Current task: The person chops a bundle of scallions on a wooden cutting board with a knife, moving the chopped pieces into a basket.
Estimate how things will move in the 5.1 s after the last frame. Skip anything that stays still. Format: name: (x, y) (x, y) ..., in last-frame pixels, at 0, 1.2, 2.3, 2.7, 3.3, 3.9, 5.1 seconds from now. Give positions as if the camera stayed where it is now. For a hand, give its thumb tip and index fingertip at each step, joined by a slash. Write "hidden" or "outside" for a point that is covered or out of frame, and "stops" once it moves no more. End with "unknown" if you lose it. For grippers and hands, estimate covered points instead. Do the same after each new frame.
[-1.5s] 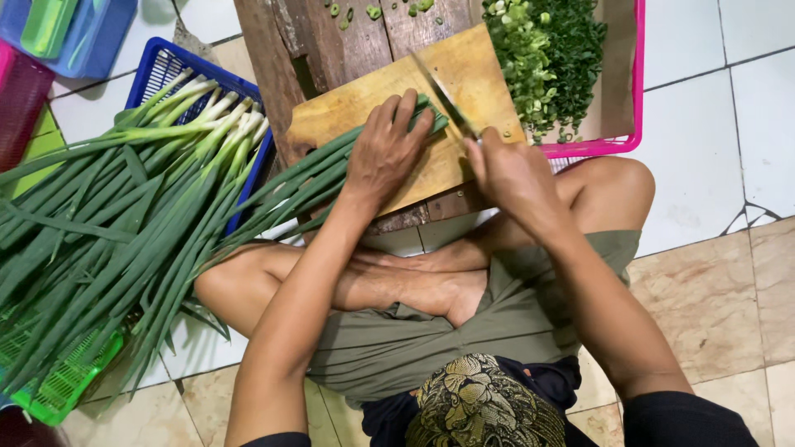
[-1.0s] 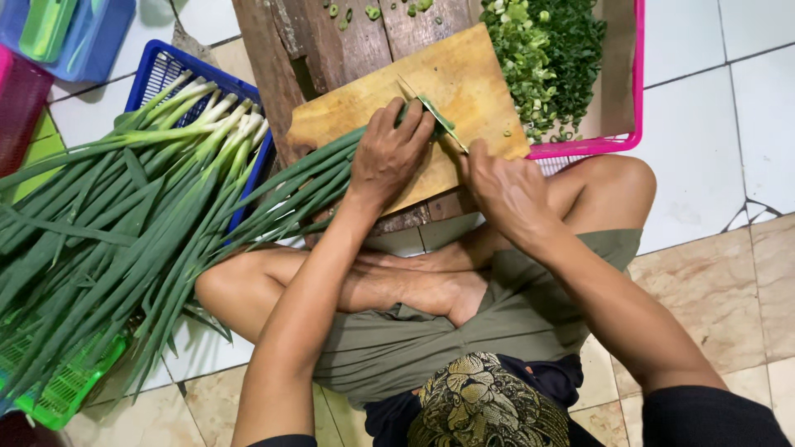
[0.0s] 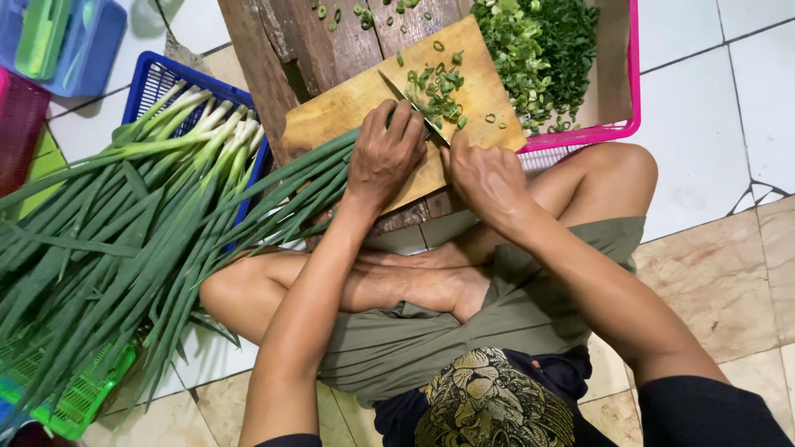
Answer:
kitchen knife: (420, 112) (415, 119) (421, 116) (412, 118) (427, 112) (488, 66) (423, 95)
bundle of green scallion leaves: (323, 170) (317, 168) (317, 169) (316, 171) (309, 179) (322, 166) (323, 158)
left hand: (418, 125)/(416, 117) (411, 139)/(410, 124) (413, 135)/(408, 126) (412, 136)/(406, 128) (426, 164)/(397, 130) (424, 129)/(422, 115) (418, 116)/(411, 112)
right hand: (438, 157)/(459, 162) (449, 168)/(461, 164) (440, 153)/(465, 157) (430, 159)/(453, 158) (438, 146)/(464, 152) (490, 104)/(509, 120) (447, 140)/(461, 134)

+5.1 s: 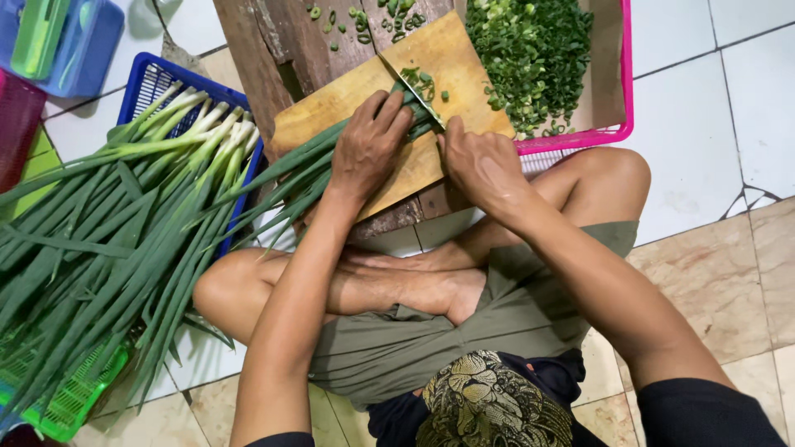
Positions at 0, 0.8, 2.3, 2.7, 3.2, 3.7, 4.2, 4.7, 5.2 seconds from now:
kitchen knife: (417, 98) (430, 105) (427, 108) (425, 104) (416, 114) (416, 118) (412, 119) (423, 105) (421, 108)
left hand: (412, 119)/(406, 114) (417, 121)/(411, 106) (412, 120)/(410, 109) (410, 118)/(409, 109) (405, 122)/(403, 112) (405, 119)/(398, 111) (401, 123)/(396, 120) (404, 120)/(396, 116) (422, 141)/(398, 120)
right hand: (442, 142)/(456, 137) (455, 148)/(475, 149) (442, 151)/(466, 152) (433, 145)/(452, 150) (433, 158)/(451, 153) (435, 162)/(458, 164) (435, 166)/(453, 165) (435, 150)/(459, 153) (437, 151)/(457, 156)

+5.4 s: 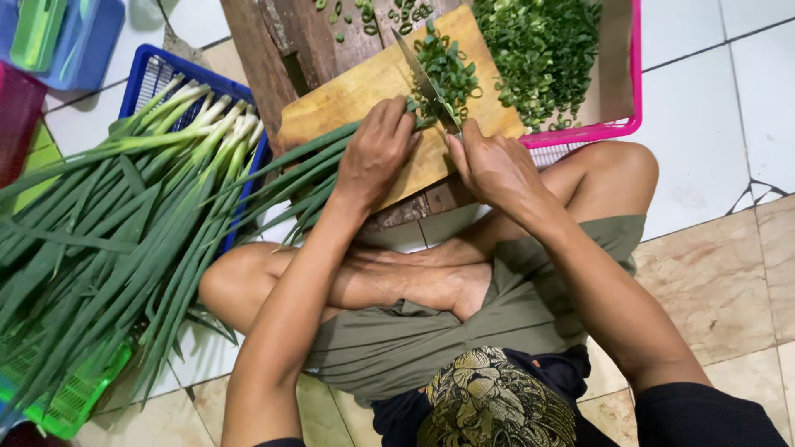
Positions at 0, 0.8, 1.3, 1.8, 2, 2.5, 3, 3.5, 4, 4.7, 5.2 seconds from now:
kitchen knife: (431, 89) (418, 112) (425, 95) (416, 119) (420, 123) (415, 107) (415, 105) (409, 107) (426, 98) (431, 105) (414, 117)
left hand: (422, 130)/(409, 117) (413, 124)/(399, 126) (408, 121)/(398, 118) (398, 123)/(395, 119) (399, 122)/(396, 118) (400, 119)/(399, 115) (402, 121)/(399, 116) (399, 123)/(397, 116) (395, 122)/(393, 116) (399, 111)/(401, 105) (400, 118)/(395, 102)
right hand: (448, 141)/(469, 144) (440, 157)/(460, 159) (441, 141)/(460, 146) (440, 164)/(460, 163) (445, 168)/(464, 165) (434, 150)/(458, 150) (432, 148)/(457, 147) (430, 151)/(456, 148) (436, 142)/(459, 147) (446, 149)/(469, 156) (435, 158)/(457, 161)

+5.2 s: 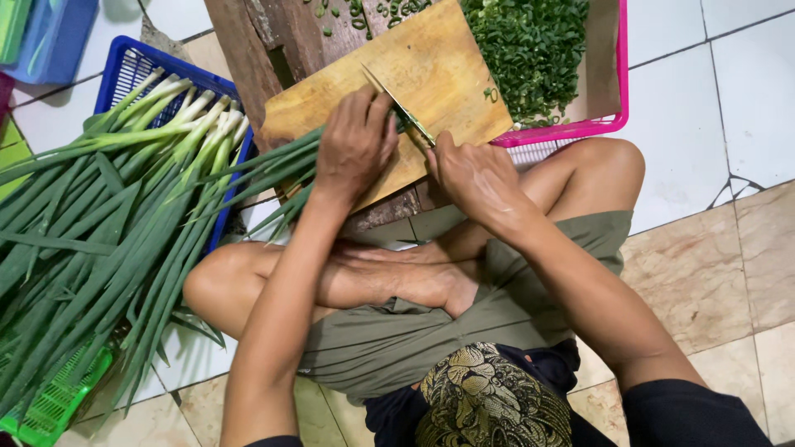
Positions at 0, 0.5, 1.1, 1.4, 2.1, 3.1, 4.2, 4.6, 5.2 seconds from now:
kitchen knife: (405, 113) (406, 94) (401, 107) (399, 106) (394, 120) (391, 104) (412, 102) (482, 59) (425, 103)
bundle of green scallion leaves: (313, 155) (313, 151) (311, 157) (311, 153) (311, 156) (302, 159) (303, 164) (335, 144) (330, 147)
left hand: (390, 114)/(385, 98) (390, 126)/(389, 116) (389, 129)/(389, 116) (389, 128)/(389, 115) (389, 127)/(384, 116) (383, 133)/(382, 122) (386, 151)/(376, 134) (426, 114)/(422, 99) (417, 108)/(405, 101)
right hand: (426, 155)/(448, 158) (425, 137)/(446, 141) (421, 149)/(445, 147) (417, 151)/(437, 145) (419, 166)/(440, 164) (407, 146)/(432, 149) (418, 147)/(446, 155) (484, 106)/(508, 120) (451, 140)/(471, 145)

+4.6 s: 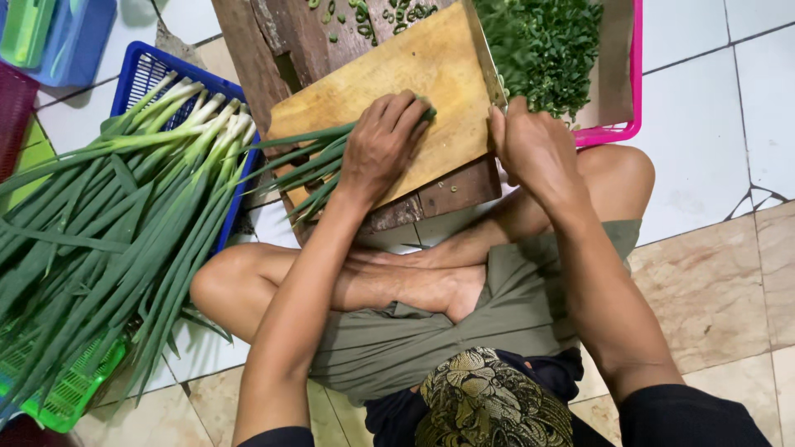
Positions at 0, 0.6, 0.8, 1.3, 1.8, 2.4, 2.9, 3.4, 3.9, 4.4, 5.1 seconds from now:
kitchen knife: (488, 65) (430, 108) (421, 94) (423, 105) (424, 99) (420, 113) (418, 112) (408, 115) (401, 110) (399, 110) (450, 81)
bundle of green scallion leaves: (339, 149) (334, 152) (334, 149) (334, 149) (341, 148) (334, 151) (338, 157) (332, 163) (331, 164) (325, 169) (344, 150)
left hand: (430, 121)/(426, 105) (421, 114)/(409, 107) (416, 112)/(410, 105) (415, 115)/(412, 103) (421, 120)/(417, 111) (412, 123)/(408, 119) (411, 127)/(406, 125) (407, 129)/(401, 123) (403, 135)/(401, 132) (408, 151)/(397, 137) (425, 121)/(416, 107)
right hand: (489, 112)/(514, 126) (455, 146)/(476, 151) (445, 131)/(467, 137) (446, 141)/(466, 145) (444, 142)/(469, 145) (443, 157)/(462, 156) (442, 155)/(465, 153) (435, 157)/(452, 154) (428, 152)/(445, 151) (417, 149)/(441, 152) (462, 125)/(480, 127)

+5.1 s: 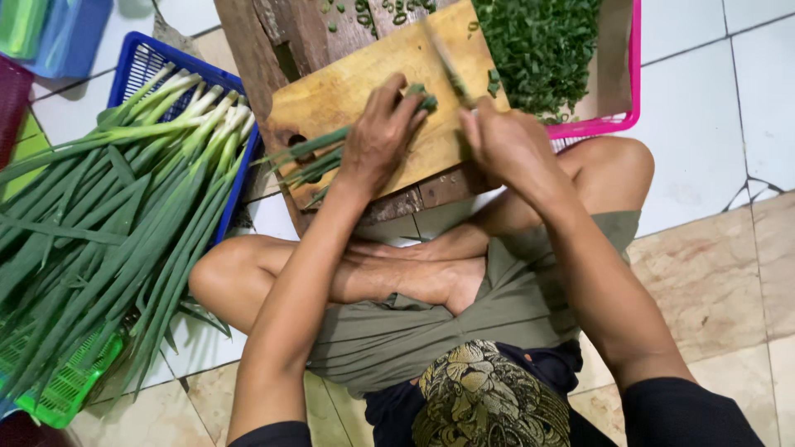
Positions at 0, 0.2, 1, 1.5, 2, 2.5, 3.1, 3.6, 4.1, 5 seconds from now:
kitchen knife: (451, 72) (432, 82) (425, 83) (419, 85) (407, 96) (398, 104) (392, 103) (389, 106) (396, 102) (378, 115)
bundle of green scallion leaves: (345, 142) (347, 141) (345, 144) (340, 142) (341, 151) (338, 160) (338, 160) (338, 163) (346, 145) (336, 153)
left hand: (426, 112)/(417, 98) (421, 113)/(415, 99) (409, 117)/(405, 109) (402, 110)/(394, 103) (405, 125)/(396, 116) (401, 134)/(398, 129) (399, 131)/(395, 129) (400, 130)/(395, 127) (386, 126)/(387, 113) (378, 132)/(373, 129)
right hand: (464, 115)/(481, 118) (449, 125)/(473, 127) (447, 128)/(472, 130) (441, 125)/(468, 123) (429, 138)/(455, 139) (425, 142)/(447, 144) (414, 141)/(442, 142) (416, 145)/(438, 145) (420, 141)/(444, 144) (415, 156)/(427, 154)

